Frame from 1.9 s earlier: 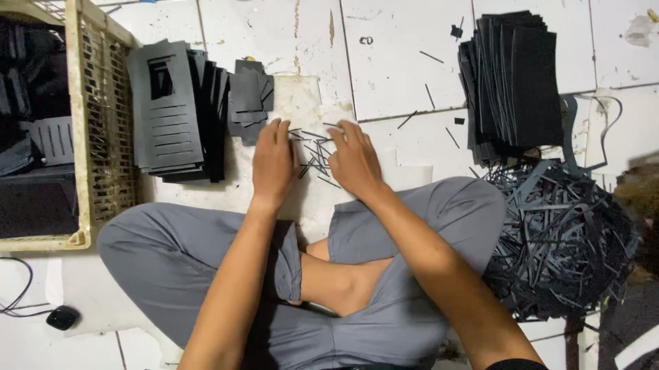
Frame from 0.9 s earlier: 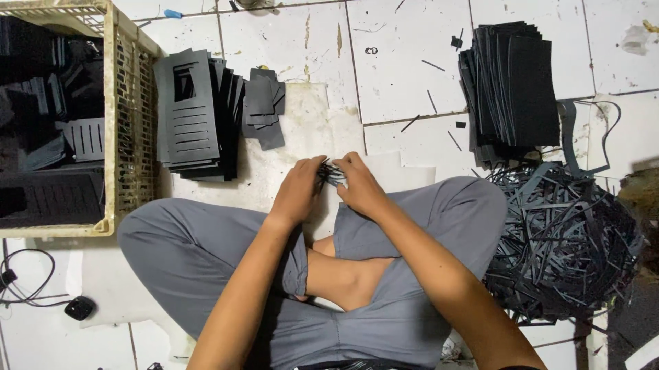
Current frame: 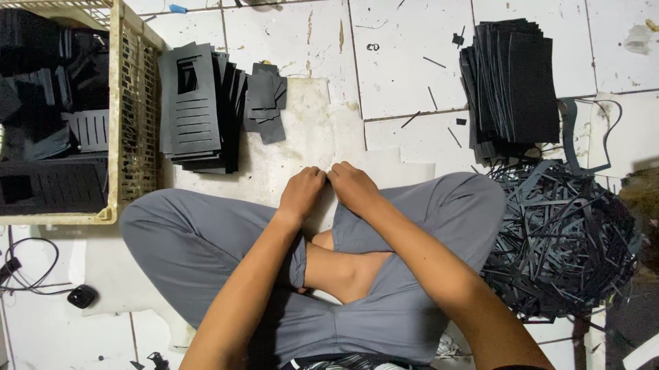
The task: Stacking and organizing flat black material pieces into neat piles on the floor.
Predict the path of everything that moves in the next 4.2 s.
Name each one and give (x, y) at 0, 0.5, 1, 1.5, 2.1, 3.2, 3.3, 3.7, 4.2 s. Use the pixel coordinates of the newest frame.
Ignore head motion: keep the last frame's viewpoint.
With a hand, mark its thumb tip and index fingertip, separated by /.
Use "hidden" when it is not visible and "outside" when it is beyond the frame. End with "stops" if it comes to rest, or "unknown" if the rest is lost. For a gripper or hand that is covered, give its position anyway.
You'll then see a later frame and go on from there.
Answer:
bunch of thin black offcut strips: (349, 182) (384, 192) (653, 257) hidden hidden hidden hidden hidden hidden
stack of black slotted panels: (192, 104) (192, 104) (192, 104) (192, 104) (192, 104) (225, 111) (226, 110) (227, 103) (221, 100)
left hand: (316, 180)/(320, 176) (369, 193)/(377, 187) (624, 264)/(658, 244) (571, 275)/(599, 268) (421, 208)/(423, 164) (159, 90)/(156, 93) (161, 91)/(161, 89) (153, 92)/(156, 83) (137, 95)/(140, 80)
right hand: (338, 181)/(337, 180) (397, 199)/(389, 195) (636, 283)/(654, 267) (634, 281)/(658, 267) (473, 264)/(438, 218) (218, 113)/(237, 108) (192, 124)/(219, 116) (192, 116)/(218, 105) (154, 100)/(204, 87)

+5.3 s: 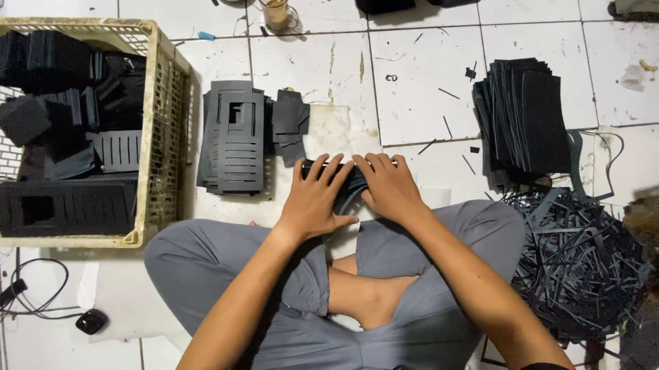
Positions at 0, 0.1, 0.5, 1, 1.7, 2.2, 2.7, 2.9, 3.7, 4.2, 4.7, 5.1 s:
stack of black slotted panels: (346, 179) (350, 176) (343, 176) (338, 169) (339, 160) (337, 161) (338, 151) (337, 153) (338, 150) (334, 152) (331, 154) (330, 155)
left hand: (355, 220)/(352, 161) (344, 210)/(347, 156) (321, 194)/(333, 159) (311, 183)/(318, 155) (311, 175)/(303, 150) (309, 176)/(302, 154) (318, 174)/(299, 146) (303, 175)/(295, 149) (316, 174)/(297, 141) (313, 165)/(291, 144) (302, 166)/(286, 146) (296, 168)/(287, 148)
right hand: (367, 190)/(355, 158) (367, 190)/(357, 153) (364, 186)/(358, 156) (368, 185)/(373, 156) (373, 181)/(384, 156) (369, 180)/(379, 152) (369, 175)/(383, 149) (375, 180)/(379, 152) (372, 179)/(385, 149) (370, 179)/(386, 147) (366, 180)/(373, 156) (365, 179)/(371, 156)

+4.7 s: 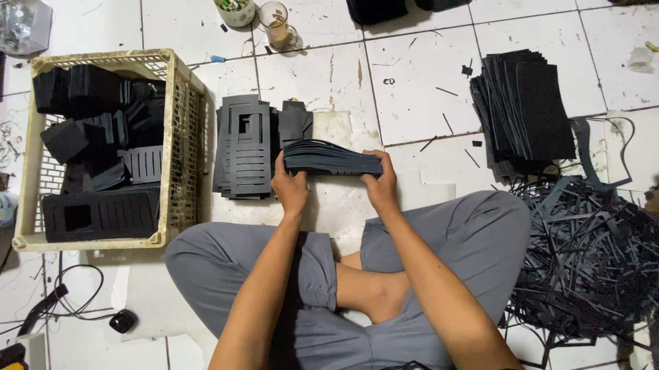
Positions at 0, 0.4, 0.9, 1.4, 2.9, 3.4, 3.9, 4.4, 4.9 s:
stack of black slotted panels: (332, 158) (329, 160) (327, 161) (329, 159) (325, 201) (147, 250) (103, 230) (84, 240) (61, 230)
left hand: (300, 169)/(284, 151) (295, 171)/(286, 153) (292, 174)/(285, 155) (294, 173)/(287, 151) (285, 212)/(278, 202) (98, 260)/(87, 245) (60, 238)/(48, 229) (40, 231)/(21, 210) (34, 238)/(17, 220)
right hand: (361, 178)/(365, 154) (359, 177)/(363, 154) (355, 174)/(367, 149) (358, 171)/(371, 148) (360, 199)/(361, 184) (194, 241)/(206, 211) (128, 229)/(148, 204) (120, 243)/(116, 207) (170, 201)/(166, 180)

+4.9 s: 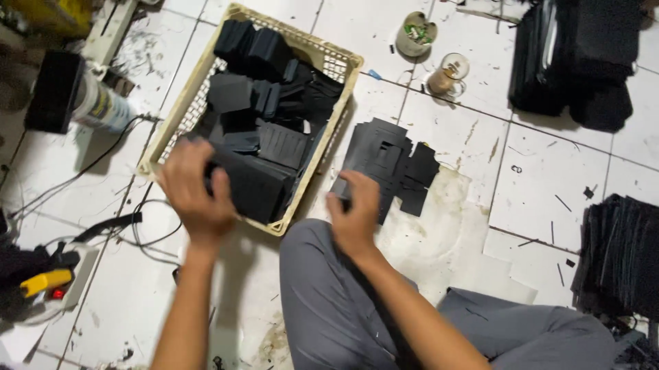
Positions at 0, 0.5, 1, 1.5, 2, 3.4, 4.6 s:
stack of black slotted panels: (375, 166) (370, 166) (371, 167) (367, 165) (365, 174) (449, 246) (453, 232)
left hand: (229, 174)/(215, 145) (361, 171)/(345, 155) (347, 167)/(350, 158) (346, 163)/(340, 154) (352, 163)/(340, 164) (435, 280)/(471, 234) (438, 239)/(456, 208)
right hand: (327, 192)/(338, 173) (373, 191)/(387, 183) (374, 187)/(390, 182) (360, 163)/(386, 164) (368, 177)/(388, 177) (452, 267)/(463, 231) (452, 252)/(492, 227)

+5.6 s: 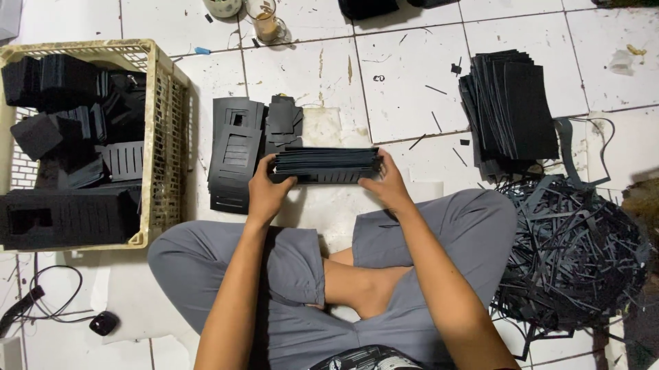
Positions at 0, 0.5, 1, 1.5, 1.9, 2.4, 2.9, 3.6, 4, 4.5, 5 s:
left hand: (296, 179)/(277, 154) (294, 179)/(278, 152) (300, 168)/(287, 155) (299, 156)/(265, 142) (292, 158)/(279, 149) (292, 158)/(278, 148) (291, 153)/(285, 151) (287, 161)/(276, 149) (289, 158)/(278, 149) (285, 162)/(274, 149) (282, 166)/(270, 149)
right hand: (356, 184)/(372, 149) (359, 185)/(360, 163) (360, 178)/(367, 155) (356, 181)/(360, 161) (352, 182)/(356, 161) (347, 175)/(359, 154) (349, 176)/(357, 152) (342, 177)/(363, 142) (342, 173)/(363, 142) (340, 173)/(367, 145) (347, 172)/(360, 150)

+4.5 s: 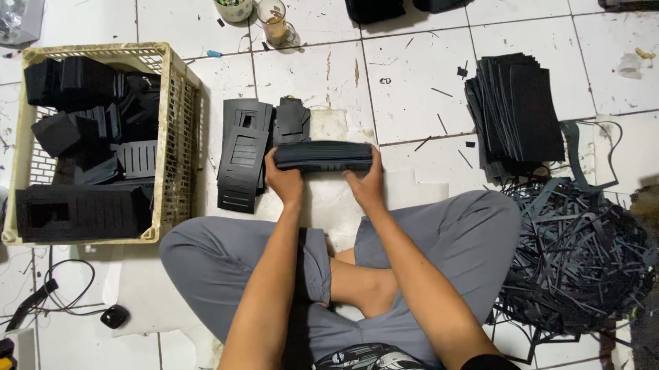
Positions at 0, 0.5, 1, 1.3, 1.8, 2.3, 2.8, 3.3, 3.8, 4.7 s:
stack of black slotted panels: (322, 156) (321, 154) (321, 159) (324, 158) (324, 157) (323, 159) (323, 158) (339, 173) (261, 212) (83, 219)
left hand: (288, 160)/(278, 147) (286, 164)/(274, 148) (288, 153)/(280, 151) (290, 157)/(287, 148) (290, 160)/(283, 143) (289, 160)/(288, 149) (287, 167)/(287, 156) (309, 173)/(303, 172) (209, 215)/(202, 198) (29, 226)/(22, 220)
right hand: (342, 172)/(369, 145) (349, 171)/(362, 150) (350, 174)/(361, 150) (347, 171)/(362, 145) (347, 172)/(365, 149) (351, 172)/(364, 149) (352, 170)/(364, 150) (364, 170)/(369, 160) (299, 215)/(297, 195) (110, 227)/(132, 219)

